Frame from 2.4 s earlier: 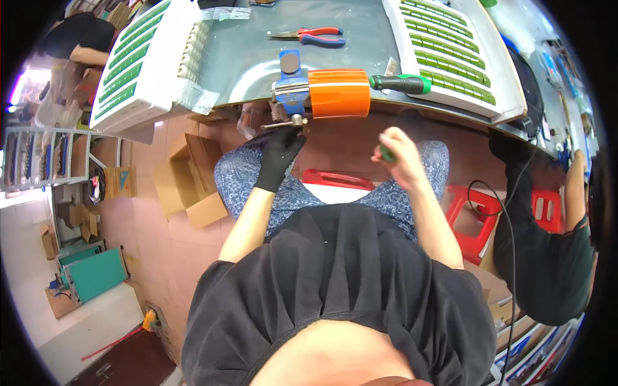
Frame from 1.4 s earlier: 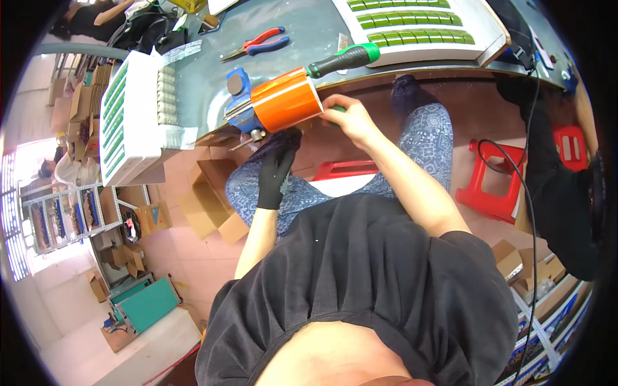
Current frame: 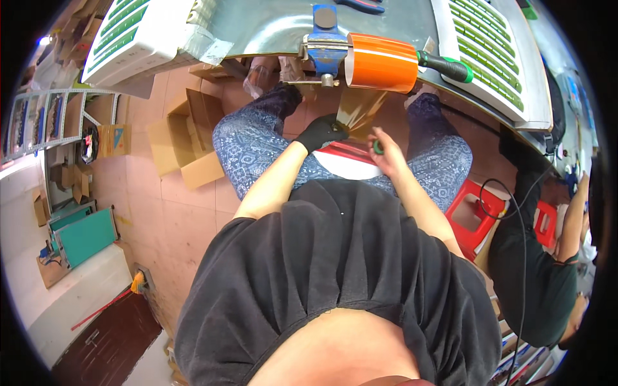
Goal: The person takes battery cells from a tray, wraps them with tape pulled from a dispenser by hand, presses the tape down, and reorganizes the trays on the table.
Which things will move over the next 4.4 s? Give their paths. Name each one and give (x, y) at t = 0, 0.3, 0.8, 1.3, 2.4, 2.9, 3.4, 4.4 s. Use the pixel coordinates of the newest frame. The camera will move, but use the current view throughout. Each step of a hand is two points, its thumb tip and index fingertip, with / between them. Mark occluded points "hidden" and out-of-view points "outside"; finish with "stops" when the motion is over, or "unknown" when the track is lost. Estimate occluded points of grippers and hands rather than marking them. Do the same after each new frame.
green battery cell: (378, 147) (365, 131) (350, 132) (351, 138) (353, 138) (357, 138) (358, 133) (367, 130)
left hand: (346, 139)/(346, 124) (349, 143)/(346, 128) (349, 143)/(345, 131) (345, 148)/(343, 133) (348, 147)/(350, 138) (356, 126)/(359, 127) (356, 138)/(358, 132) (365, 129)/(368, 122)
right hand: (377, 130)/(372, 132) (373, 121)/(362, 121) (352, 125)/(344, 124) (353, 127)/(345, 132) (353, 143)/(351, 138) (359, 146)/(360, 135) (357, 147)/(357, 135) (364, 143)/(368, 133)

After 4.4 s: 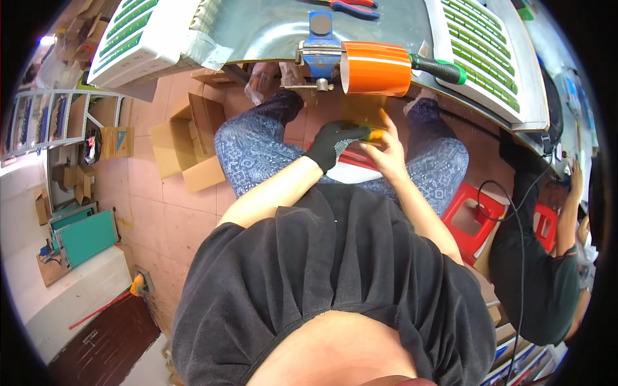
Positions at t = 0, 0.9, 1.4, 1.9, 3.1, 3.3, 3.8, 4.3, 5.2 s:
green battery cell: (365, 134) (355, 124) (353, 130) (357, 137) (342, 146) (349, 142) (357, 146) (372, 162) (366, 147)
thin metal blade: (425, 49) (425, 49) (421, 75) (386, 145) (402, 119) (431, 83) (428, 47) stops
left hand: (363, 133)/(366, 126) (361, 131)/(359, 117) (355, 139)/(359, 132) (352, 138)/(356, 136) (343, 151)/(343, 153) (350, 147)/(352, 145) (357, 152)/(359, 146) (357, 168)/(365, 155) (354, 155)/(352, 148)
right hand: (362, 147)/(366, 137) (392, 136)/(392, 128) (422, 85)/(427, 80) (399, 157)/(402, 151) (413, 132)/(413, 126) (432, 94)/(440, 81) (392, 137)/(381, 134) (381, 156)/(362, 158) (365, 162)/(363, 144)

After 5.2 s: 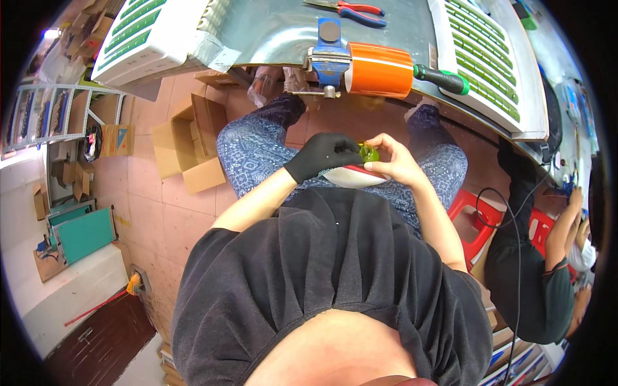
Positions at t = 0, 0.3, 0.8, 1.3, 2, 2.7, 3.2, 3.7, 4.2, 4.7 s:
green battery cell: (368, 153) (369, 152) (371, 152) (378, 154) (374, 165) (371, 186) (373, 170) (374, 178) (373, 156) (374, 155)
left hand: (356, 160)/(354, 154) (357, 153)/(355, 146) (360, 150)/(360, 143) (364, 166)/(366, 155) (343, 159)/(351, 150) (360, 182)/(363, 173) (358, 168)/(366, 157) (355, 189)/(351, 178) (369, 176)/(370, 165) (364, 165)/(371, 160)
right hand: (367, 168)/(366, 150) (361, 166)/(369, 145) (367, 159)/(378, 143) (372, 169)/(375, 146) (380, 172)/(369, 154) (377, 186)/(356, 174) (380, 167)/(365, 162) (373, 167)/(363, 173) (371, 168)/(371, 152) (395, 144)/(372, 138)

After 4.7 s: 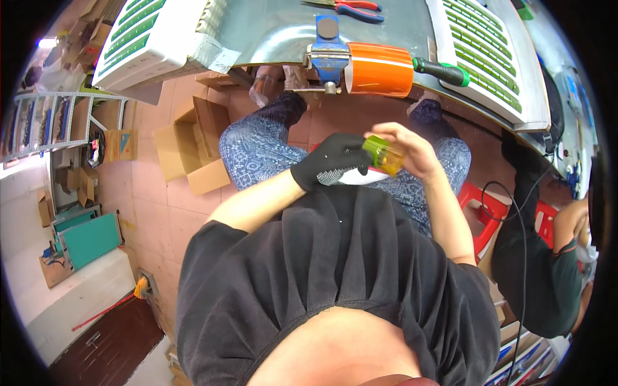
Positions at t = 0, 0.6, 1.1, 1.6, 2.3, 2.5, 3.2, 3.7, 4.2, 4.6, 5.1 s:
left hand: (366, 161)/(374, 156) (369, 161)/(378, 134) (370, 163)/(372, 152) (371, 154)/(370, 145) (371, 150)/(372, 144) (371, 155)/(373, 149) (364, 161)/(364, 159) (359, 170)/(359, 168) (354, 143)/(351, 134) (370, 152)/(368, 138) (370, 147)/(375, 141)
right hand: (397, 139)/(373, 133) (382, 164)/(380, 133) (375, 165)/(374, 139) (368, 158)/(378, 137) (387, 143)/(376, 135) (390, 138)/(371, 139) (376, 143)/(367, 141) (371, 147)/(360, 149) (386, 136)/(369, 132) (371, 144)/(365, 133) (379, 147)/(372, 130)

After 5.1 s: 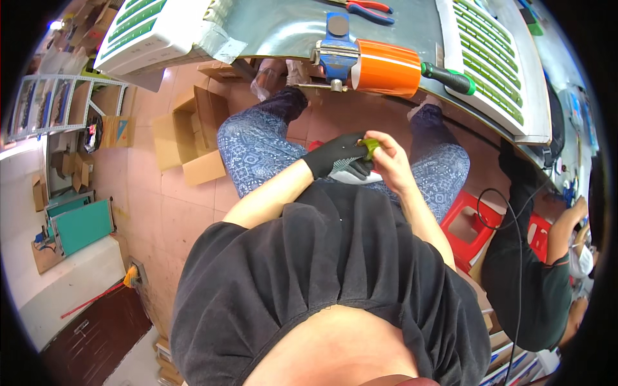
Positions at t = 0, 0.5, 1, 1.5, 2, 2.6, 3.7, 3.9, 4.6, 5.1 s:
green battery cell: (369, 148) (371, 155) (387, 153) (489, 7) hidden hidden hidden hidden hidden hidden
white tray of green battery cells: (133, 23) (133, 23) (133, 23) (133, 23) (133, 23) (107, 18) (166, 2) (158, 8) (161, 12) (163, 11)
left hand: (367, 148)/(373, 143) (364, 158)/(371, 137) (382, 162)/(389, 145) (345, 167)/(349, 153) (308, 158)/(310, 144) (108, 68)/(95, 71) (115, 76)/(119, 70) (92, 81)/(96, 78) (141, 20)/(138, 28) (141, 25)/(139, 31)
right hand: (377, 149)/(370, 132) (372, 164)/(376, 151) (389, 163)/(397, 151) (499, 14)/(499, 16) (450, 2)/(457, 9) outside outside outside (192, 1)/outside outside

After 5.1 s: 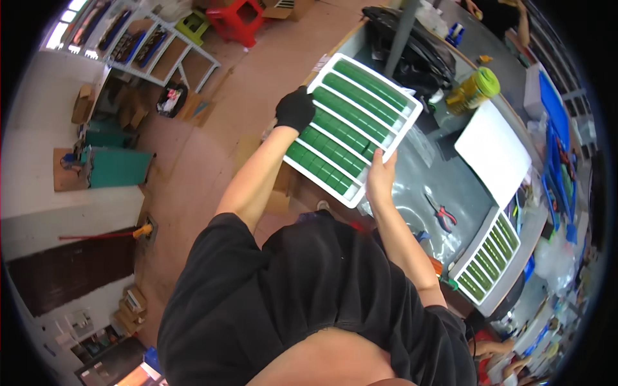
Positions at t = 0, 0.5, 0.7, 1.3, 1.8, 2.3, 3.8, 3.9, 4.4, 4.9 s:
white tray of green battery cells: (349, 128) (355, 138) (356, 137) (364, 141) (364, 141) (351, 140) (483, 250) stops
left hand: (312, 97)/(306, 96) (313, 83)/(314, 76) (323, 79)/(330, 71) (295, 109)/(297, 102) (268, 144)/(266, 135) (323, 111)/(324, 102) (489, 234)/(493, 211) (485, 235)/(487, 213) (478, 243)/(480, 220) (500, 209)/(497, 186)
right hand: (380, 150)/(389, 141) (393, 157)/(402, 146) (394, 159)/(402, 149) (401, 163)/(403, 156) (401, 163)/(403, 156) (391, 154)/(397, 144) (507, 268)/(507, 261) (504, 268)/(503, 261) (504, 265)/(505, 263) (472, 283)/(472, 293)

